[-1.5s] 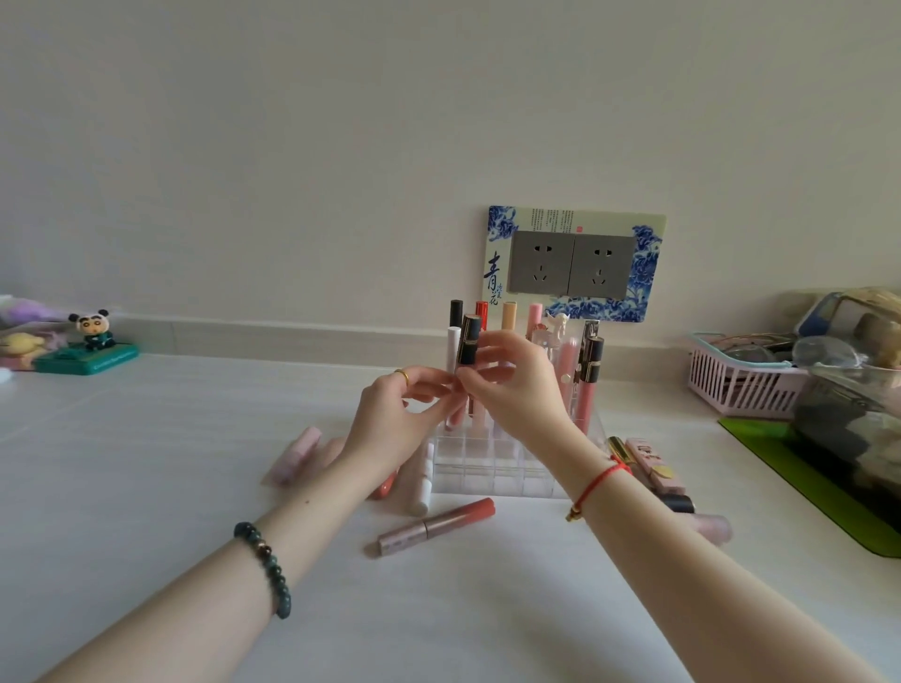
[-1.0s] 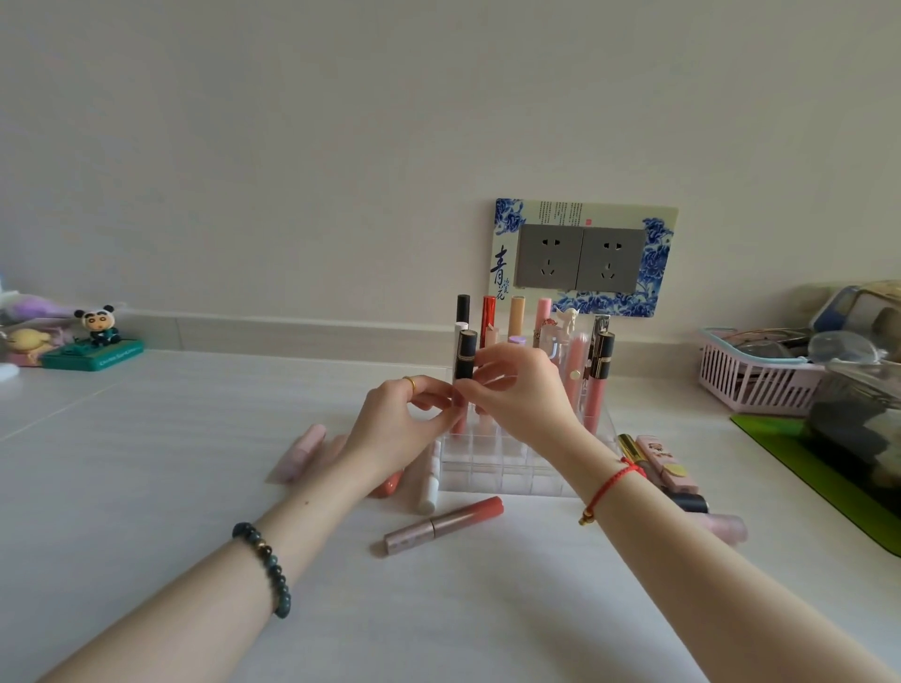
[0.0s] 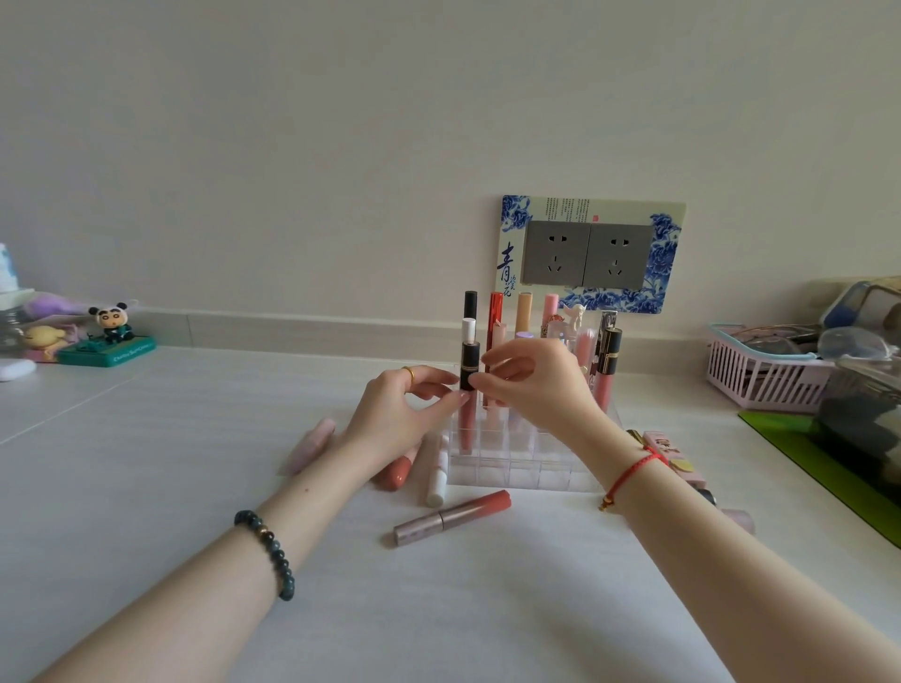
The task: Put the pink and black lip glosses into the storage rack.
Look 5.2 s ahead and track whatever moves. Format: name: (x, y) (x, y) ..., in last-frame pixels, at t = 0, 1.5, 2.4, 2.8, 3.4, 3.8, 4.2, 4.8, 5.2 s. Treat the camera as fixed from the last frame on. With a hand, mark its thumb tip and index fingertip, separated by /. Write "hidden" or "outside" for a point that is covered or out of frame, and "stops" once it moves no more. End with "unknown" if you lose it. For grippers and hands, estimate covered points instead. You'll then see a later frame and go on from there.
orange lip gloss with silver cap: hidden (412, 452) (435, 369) (519, 354) (499, 392) (497, 403) stops
coral gradient lip gloss with metallic cap: (450, 518) (450, 518) (450, 518) (450, 518) (450, 518) (450, 518) (450, 518) (452, 518) (455, 500)
left hand: (467, 389)/(462, 382) (379, 477)/(356, 414) (423, 440)/(429, 421) (437, 484)/(431, 436) (431, 496)/(433, 440) (429, 497)/(429, 442) (430, 491)/(428, 440) (425, 546)/(409, 508) (427, 506)/(426, 492)
right hand: (472, 376)/(480, 358) (391, 408)/(394, 405) (430, 352)/(432, 325) (509, 335)/(515, 316) (490, 375)/(498, 344) (490, 389)/(495, 366) (491, 393)/(496, 366) (450, 520)/(429, 482) (454, 500)/(434, 481)

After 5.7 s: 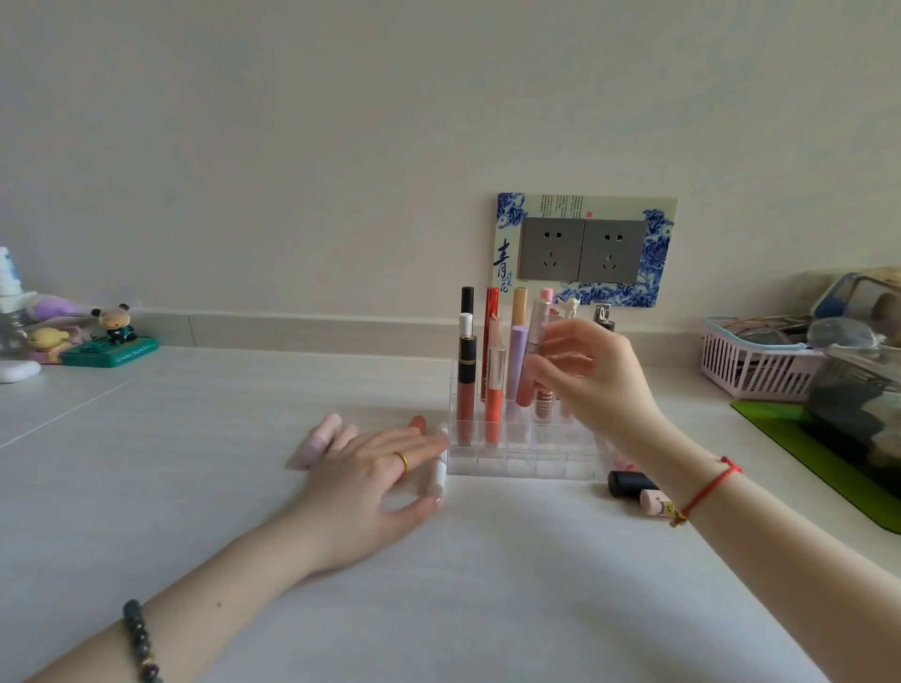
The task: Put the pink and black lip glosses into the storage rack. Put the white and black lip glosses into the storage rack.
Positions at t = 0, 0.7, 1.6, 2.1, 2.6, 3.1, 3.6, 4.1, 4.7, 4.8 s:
coral gradient lip gloss with metallic cap: (532, 353) (518, 396) (546, 405) stops
white lip gloss tube: (439, 466) (439, 466) (439, 466) (435, 456) (415, 424) (518, 372) (576, 362) (567, 377) (563, 390) (563, 391)
left hand: (443, 494)/(457, 435) (453, 500)/(465, 430) (444, 493)/(438, 409) (450, 479)/(415, 476) (405, 392)/(396, 408) (488, 324)/(502, 311) (568, 329)/(572, 306) (564, 344)/(567, 320) (554, 358)/(560, 336) (551, 358)/(558, 336)
right hand: (526, 360)/(531, 339) (510, 394)/(515, 375) (532, 393)/(543, 358) (550, 502)/(538, 486) (552, 499)/(537, 485) (542, 409)/(536, 382) (551, 383)/(551, 369) (543, 391)/(539, 386) (540, 404)/(539, 400) (539, 404)/(538, 398)

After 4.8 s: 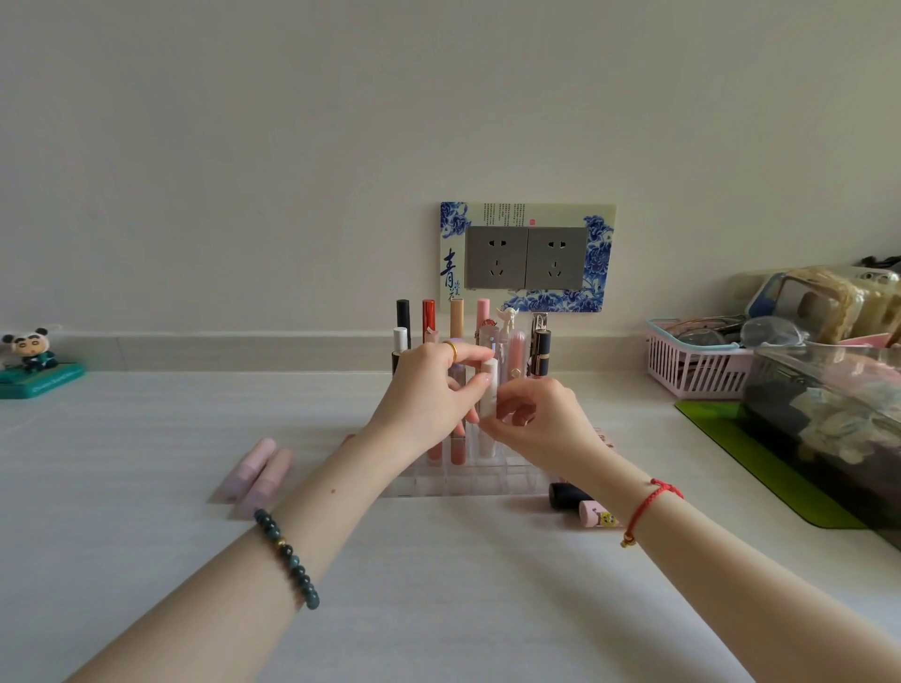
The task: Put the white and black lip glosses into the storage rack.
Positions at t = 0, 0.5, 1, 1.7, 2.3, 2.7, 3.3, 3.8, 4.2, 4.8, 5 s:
black lip gloss tube: (570, 496) (570, 496) (570, 496) (570, 496) (602, 501) (594, 502) (466, 459) (395, 427) (400, 437) (394, 450) (396, 449)
left hand: (485, 371)/(493, 348) (486, 377)/(495, 351) (480, 376)/(493, 348) (550, 474)/(565, 439) (574, 506)/(583, 479) (569, 492)/(579, 461) (433, 442)/(446, 424) (394, 401)/(395, 379) (404, 417)/(405, 392) (391, 428)/(393, 404) (369, 417)/(365, 395)
right hand: (478, 418)/(478, 412) (481, 415)/(478, 405) (484, 413)/(488, 389) (600, 415)/(594, 390) (617, 488)/(607, 465) (614, 489)/(604, 476) (491, 484)/(471, 451) (401, 444)/(396, 421) (397, 441)/(398, 419) (402, 438)/(399, 411) (409, 428)/(402, 402)

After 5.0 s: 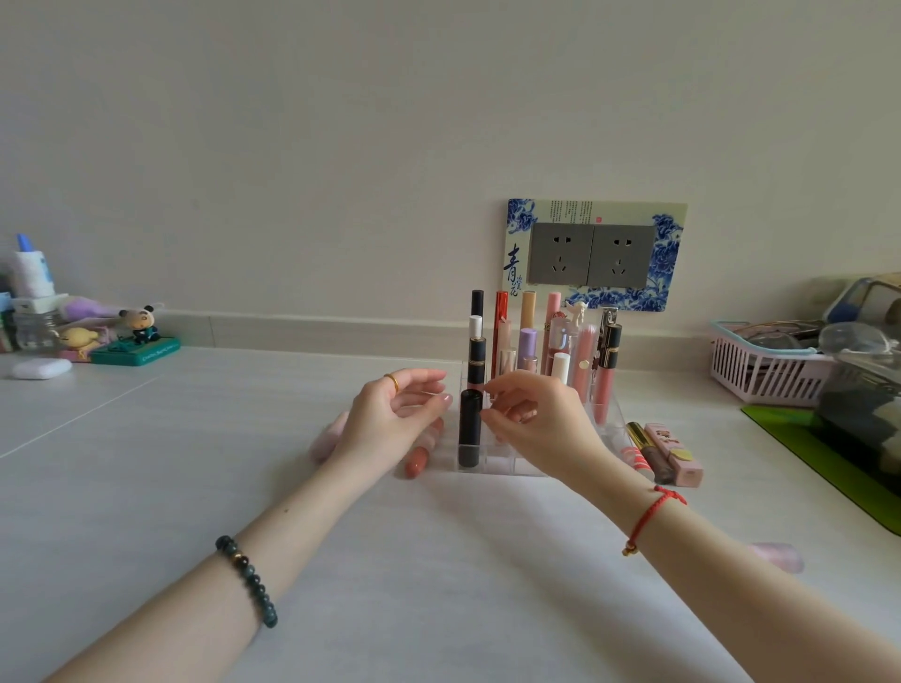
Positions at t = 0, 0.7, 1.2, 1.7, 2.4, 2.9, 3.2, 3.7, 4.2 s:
rounded pink lip gloss with coral ends: (421, 453) (419, 432) (471, 316) (607, 353) (591, 395) (589, 401) (588, 402) (586, 404) (578, 403)
left hand: (448, 396)/(445, 376) (411, 423)/(420, 424) (438, 329)/(457, 325) (583, 373)/(589, 350) (588, 413)/(592, 372) (584, 416)/(583, 375) (582, 416)/(580, 377) (584, 411)/(582, 371) (677, 446)/(685, 430)
right hand: (483, 408)/(477, 385) (512, 404)/(502, 380) (537, 356)/(537, 337) (603, 345)/(600, 336) (586, 382)/(584, 372) (583, 389)/(583, 375) (580, 391)/(581, 376) (583, 392)/(587, 372) (668, 388)/(668, 364)

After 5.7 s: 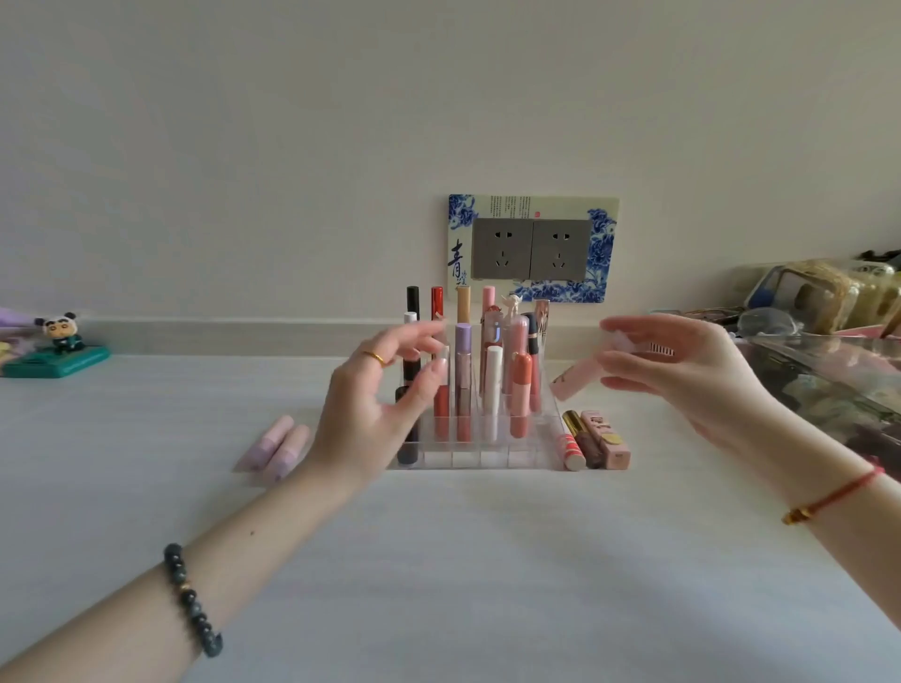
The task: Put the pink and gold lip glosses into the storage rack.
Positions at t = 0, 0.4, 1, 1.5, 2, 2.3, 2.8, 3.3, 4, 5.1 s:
frosted pink lip gloss with cartoon print: (591, 366) (551, 363) (545, 396) (544, 403) stops
square pink and gold lip gloss: (605, 439) (605, 439) (605, 439) (605, 439) (605, 439) (605, 439) (610, 441) (621, 446) (619, 396) (430, 399)
left hand: (442, 361)/(446, 326) (411, 430)/(366, 359) (415, 453)/(395, 403) (407, 447)/(394, 401) stops
right hand: (597, 360)/(597, 324) (550, 342)/(558, 316) (543, 376)/(538, 354) (540, 388)/(536, 363) (543, 372)/(548, 345) (590, 370)/(594, 349) (580, 414)/(591, 405) (592, 418)/(614, 425) (612, 370)/(612, 360) (418, 383)/(430, 349)

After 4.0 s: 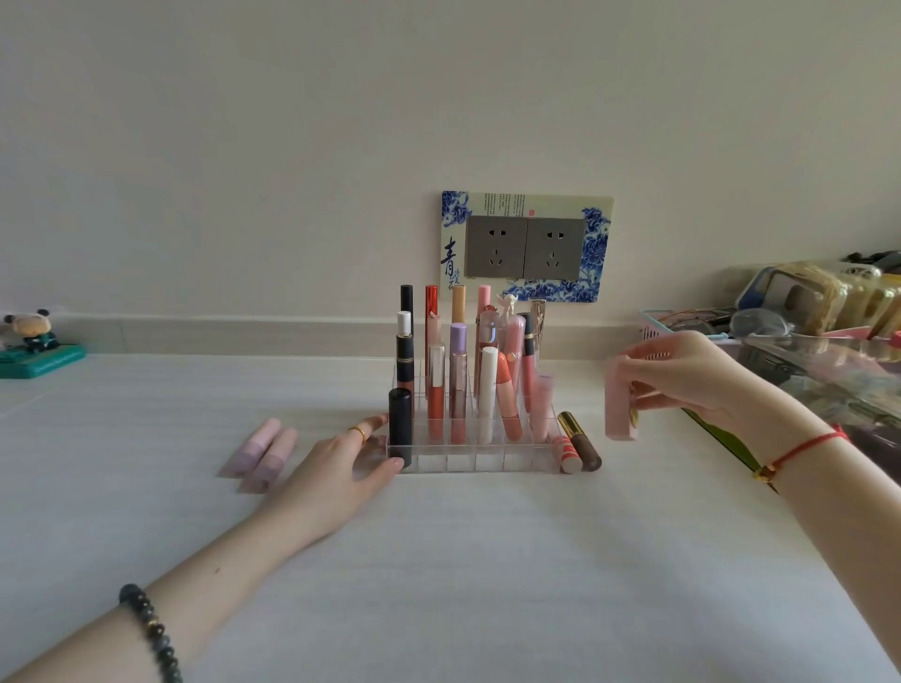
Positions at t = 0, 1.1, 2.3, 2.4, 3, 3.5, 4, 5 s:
square pink and gold lip gloss: (619, 399) (428, 402) (429, 431) stops
pale pink lip gloss with lilac end: (273, 459) (273, 459) (273, 459) (274, 458) (280, 450) (303, 418) (386, 415) (464, 405)
left hand: (402, 449)/(387, 402) (401, 449)/(388, 402) (387, 437)/(378, 393) (362, 421)/(355, 381) (284, 449)/(247, 457) (308, 408)/(313, 427) (385, 405)/(382, 386) (399, 447)/(386, 402)
right hand: (609, 372)/(609, 361) (413, 385)/(425, 350) (428, 390)/(431, 373) (435, 382)/(436, 364) (433, 494)/(416, 488) (442, 494)/(420, 488) (426, 442)/(421, 402) (453, 401)/(461, 389)

